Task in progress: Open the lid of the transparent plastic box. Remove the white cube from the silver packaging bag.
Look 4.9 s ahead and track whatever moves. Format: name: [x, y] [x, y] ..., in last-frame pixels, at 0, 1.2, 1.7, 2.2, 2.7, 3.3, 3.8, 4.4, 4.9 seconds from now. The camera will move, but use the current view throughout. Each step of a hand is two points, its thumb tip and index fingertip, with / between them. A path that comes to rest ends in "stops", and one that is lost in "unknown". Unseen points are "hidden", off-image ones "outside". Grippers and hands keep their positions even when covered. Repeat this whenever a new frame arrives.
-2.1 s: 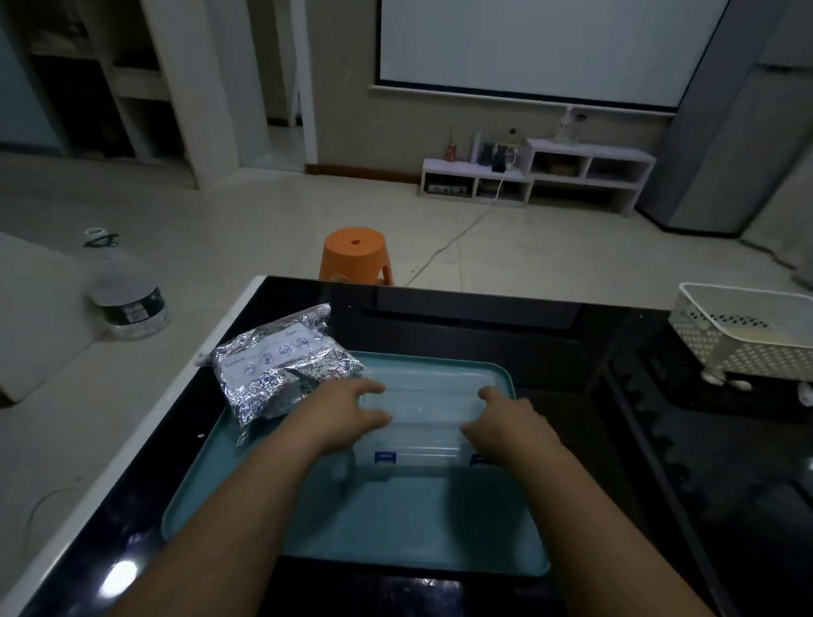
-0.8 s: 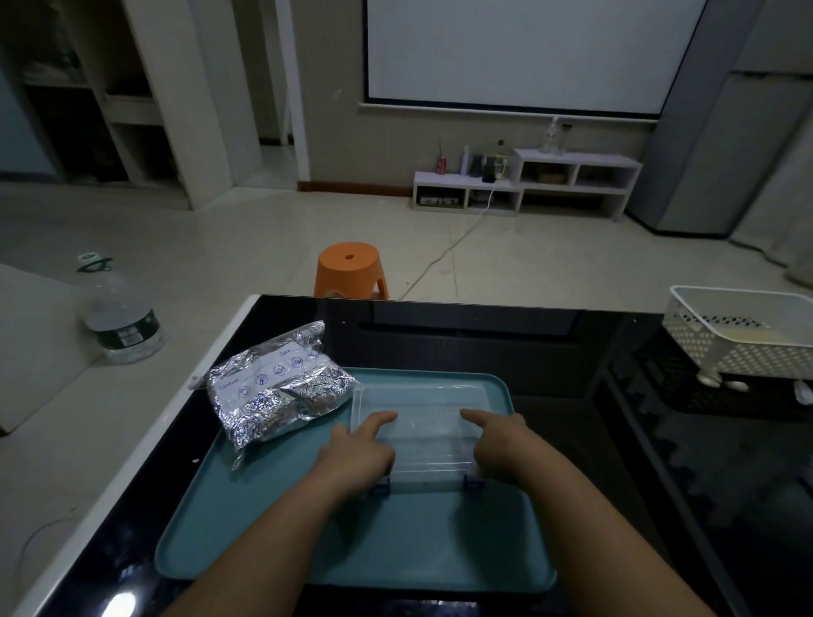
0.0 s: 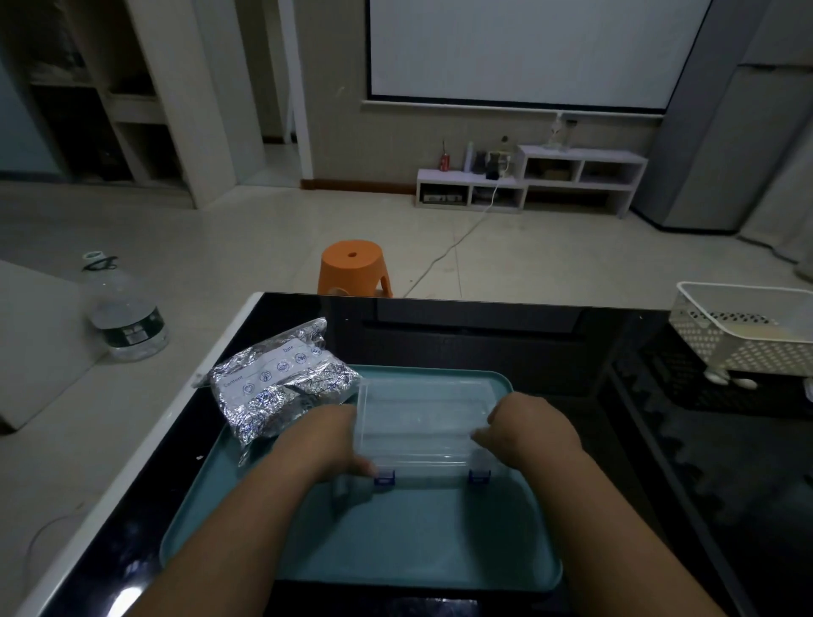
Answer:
transparent plastic box: [427, 426] [437, 411] [431, 415] [435, 414] [430, 442] stops
silver packaging bag: [278, 382] [278, 382] [281, 370] [289, 372] [362, 333] [411, 367] [395, 388] [413, 405] [431, 411]
left hand: [378, 468]/[371, 414] [379, 411]/[377, 346] [337, 418]/[320, 353] [263, 420]/[289, 364] [305, 372]/[342, 328] [357, 352]/[326, 305] [322, 344]/[321, 344] [364, 352]/[369, 349] [385, 355]/[392, 355]
right hand: [481, 430]/[497, 434] [478, 383]/[484, 352] [453, 431]/[427, 406] [458, 437]/[428, 406] [435, 370]/[449, 361] [441, 393]/[458, 370] [436, 389]/[464, 347] [423, 345]/[419, 326] [394, 346]/[391, 337]

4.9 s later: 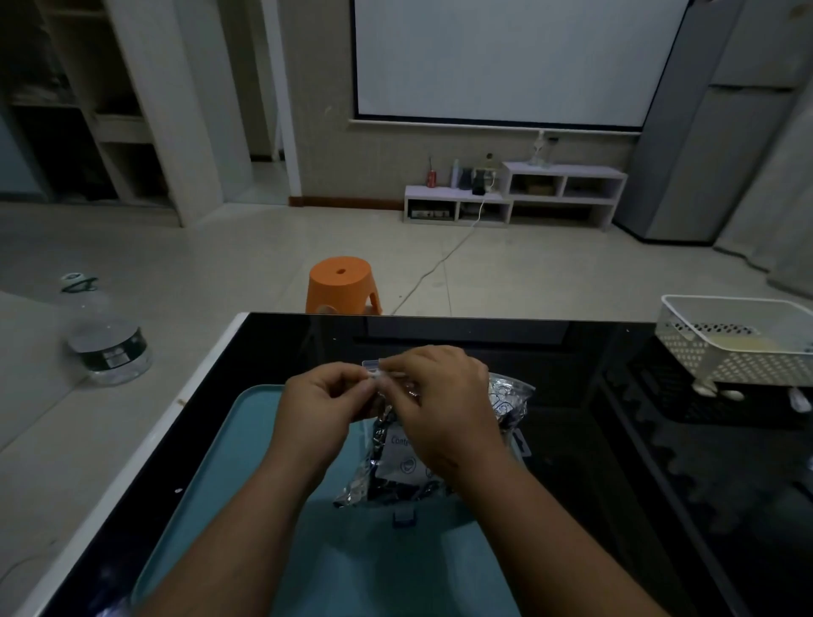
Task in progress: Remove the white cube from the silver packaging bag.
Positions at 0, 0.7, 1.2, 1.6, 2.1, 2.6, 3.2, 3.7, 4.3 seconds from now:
transparent plastic box: [426, 508] [426, 508] [430, 446] [435, 453] [416, 458] stops
silver packaging bag: [419, 439] [367, 409] [323, 390] [310, 379] [314, 391] [293, 383] [280, 399] [285, 422] [269, 410]
left hand: [372, 379]/[379, 378] [273, 353]/[288, 354] [227, 354]/[237, 346] [212, 353]/[220, 346] [228, 345]/[237, 346] [207, 354]/[241, 344] [242, 362]/[261, 366] [262, 389]/[262, 373] [223, 351]/[235, 365]
right hand: [381, 369]/[378, 360] [466, 344]/[463, 353] [444, 458]/[426, 446] [458, 460]/[455, 455] [422, 361]/[386, 381] [347, 405]/[348, 372] [347, 428]/[341, 419] [323, 375]/[344, 371] [308, 395]/[318, 390]

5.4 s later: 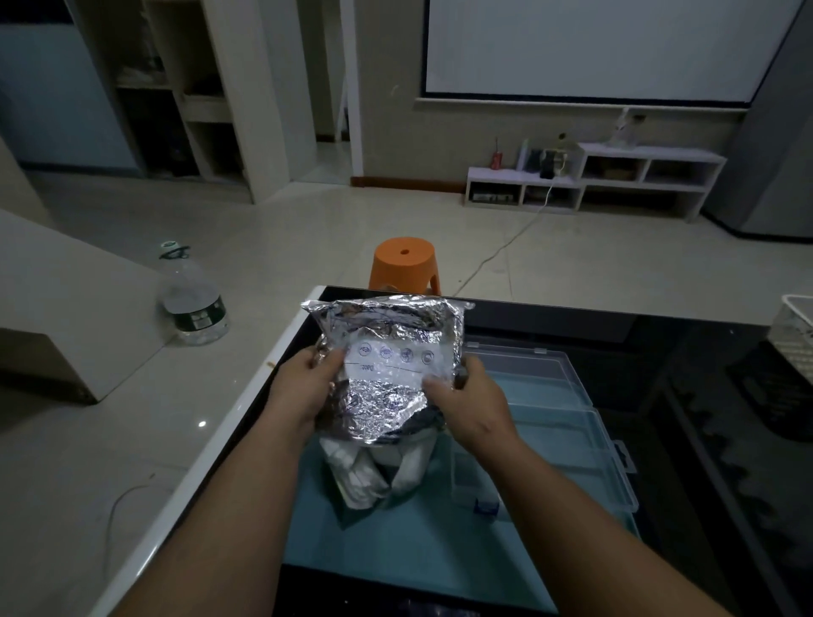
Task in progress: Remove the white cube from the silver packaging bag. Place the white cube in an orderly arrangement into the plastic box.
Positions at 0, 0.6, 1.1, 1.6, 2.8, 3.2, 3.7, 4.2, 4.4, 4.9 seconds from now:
white cube of pads: [414, 461] [419, 450] [419, 450] [420, 453] [466, 388] [471, 379] [448, 379] [459, 391] stops
white cube of pads: [360, 483] [342, 478] stops
loose white pads: [386, 452] [403, 440] stops
left hand: [346, 343]/[345, 353] [335, 389]/[343, 380] [364, 398]/[381, 399] [382, 438]/[377, 419] [441, 395]/[436, 366] [448, 385]/[444, 360] [458, 367]/[457, 363] [485, 395]/[478, 362] [485, 408]/[489, 363] [486, 406]/[493, 371]
right hand: [427, 374]/[441, 367] [446, 393]/[428, 374] [445, 415]/[415, 409] [425, 439]/[405, 427] [477, 388]/[473, 377] [475, 387]/[490, 374] [471, 380]/[492, 383] [443, 425]/[470, 316] stops

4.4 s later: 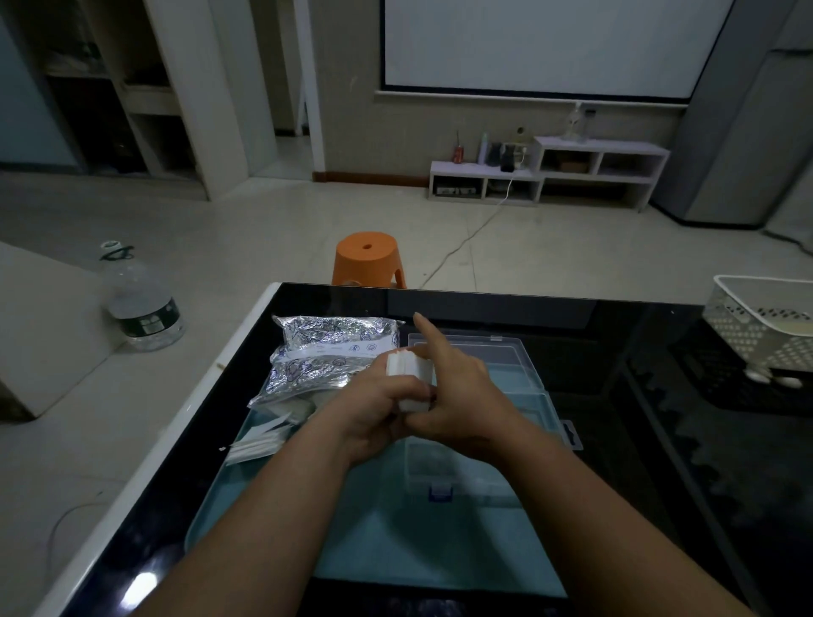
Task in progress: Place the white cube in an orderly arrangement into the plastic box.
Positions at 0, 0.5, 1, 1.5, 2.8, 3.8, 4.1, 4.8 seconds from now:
transparent plastic box: [480, 452] [480, 452] [480, 452] [477, 428] stops
white cube of pads: [409, 380] [409, 380] [409, 389] [405, 378] [426, 422] [414, 436] stops
left hand: [433, 396]/[439, 352] [433, 395]/[443, 360] [413, 381]/[424, 375] [408, 377]/[403, 377] [411, 417]/[417, 407] [380, 396]/[387, 387] [326, 403]/[355, 388] [261, 443]/[276, 424]
right hand: [398, 413]/[416, 306] [394, 416]/[413, 302] [406, 424]/[420, 313] [463, 436]/[464, 430] [435, 423]/[432, 418] [437, 404]/[415, 392] [405, 406]/[388, 393] [356, 421]/[335, 412]

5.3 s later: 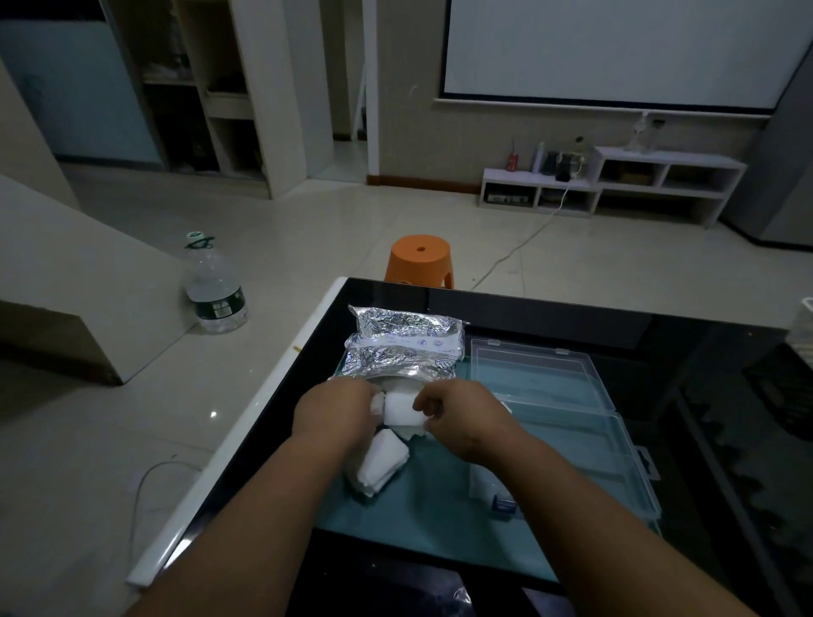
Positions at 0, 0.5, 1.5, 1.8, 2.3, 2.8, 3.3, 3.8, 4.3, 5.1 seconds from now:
white cube of pads: [376, 405] [371, 355] [384, 374] [389, 373] [391, 373] [418, 372] [478, 373] [486, 368] [483, 364] [481, 382]
loose white pads: [404, 411] [407, 415] [402, 416] [404, 418] [404, 417] [430, 415] stops
left hand: [371, 408]/[375, 400] [373, 355]/[363, 373] [381, 354]/[365, 372] [384, 354]/[367, 369] [389, 354]/[374, 370] [415, 355]/[404, 371] [453, 383]/[449, 387] [479, 365]/[474, 374] [476, 329]/[476, 344] [502, 389]/[499, 352]
right hand: [432, 416]/[413, 401] [450, 403]/[439, 400] [412, 423]/[415, 400] [417, 420]/[412, 398] [415, 432]/[414, 407] [473, 395]/[478, 387] [494, 385]/[488, 373] [497, 377]/[504, 360] [487, 378]/[508, 366] [462, 416]/[477, 309]

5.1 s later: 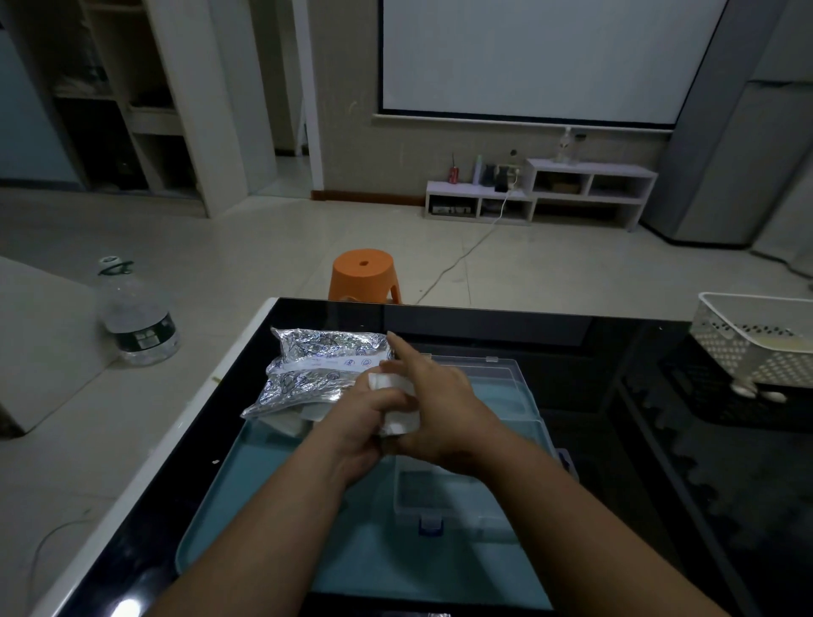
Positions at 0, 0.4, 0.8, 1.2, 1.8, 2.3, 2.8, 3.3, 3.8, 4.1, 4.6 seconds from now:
white cube of pads: [395, 403] [400, 401] [401, 402] [406, 389] [443, 401] [461, 424] [456, 433] [451, 440] [448, 439] [445, 438] [440, 450]
left hand: [418, 407]/[418, 368] [421, 417]/[432, 383] [419, 415]/[431, 407] [412, 388]/[412, 387] [429, 399]/[425, 393] [446, 413]/[444, 412] [442, 409]/[440, 408] [440, 434]/[441, 416] [431, 426]/[439, 415] [426, 424]/[436, 415] [361, 425]/[378, 428]
right hand: [379, 441]/[389, 327] [387, 433]/[396, 326] [391, 435]/[392, 331] [435, 367]/[437, 329] [461, 402]/[464, 396] [462, 419]/[462, 415] [460, 432]/[458, 424] [456, 445]/[451, 430] [456, 442]/[449, 424] [455, 430]/[451, 419] [415, 409]/[408, 403]

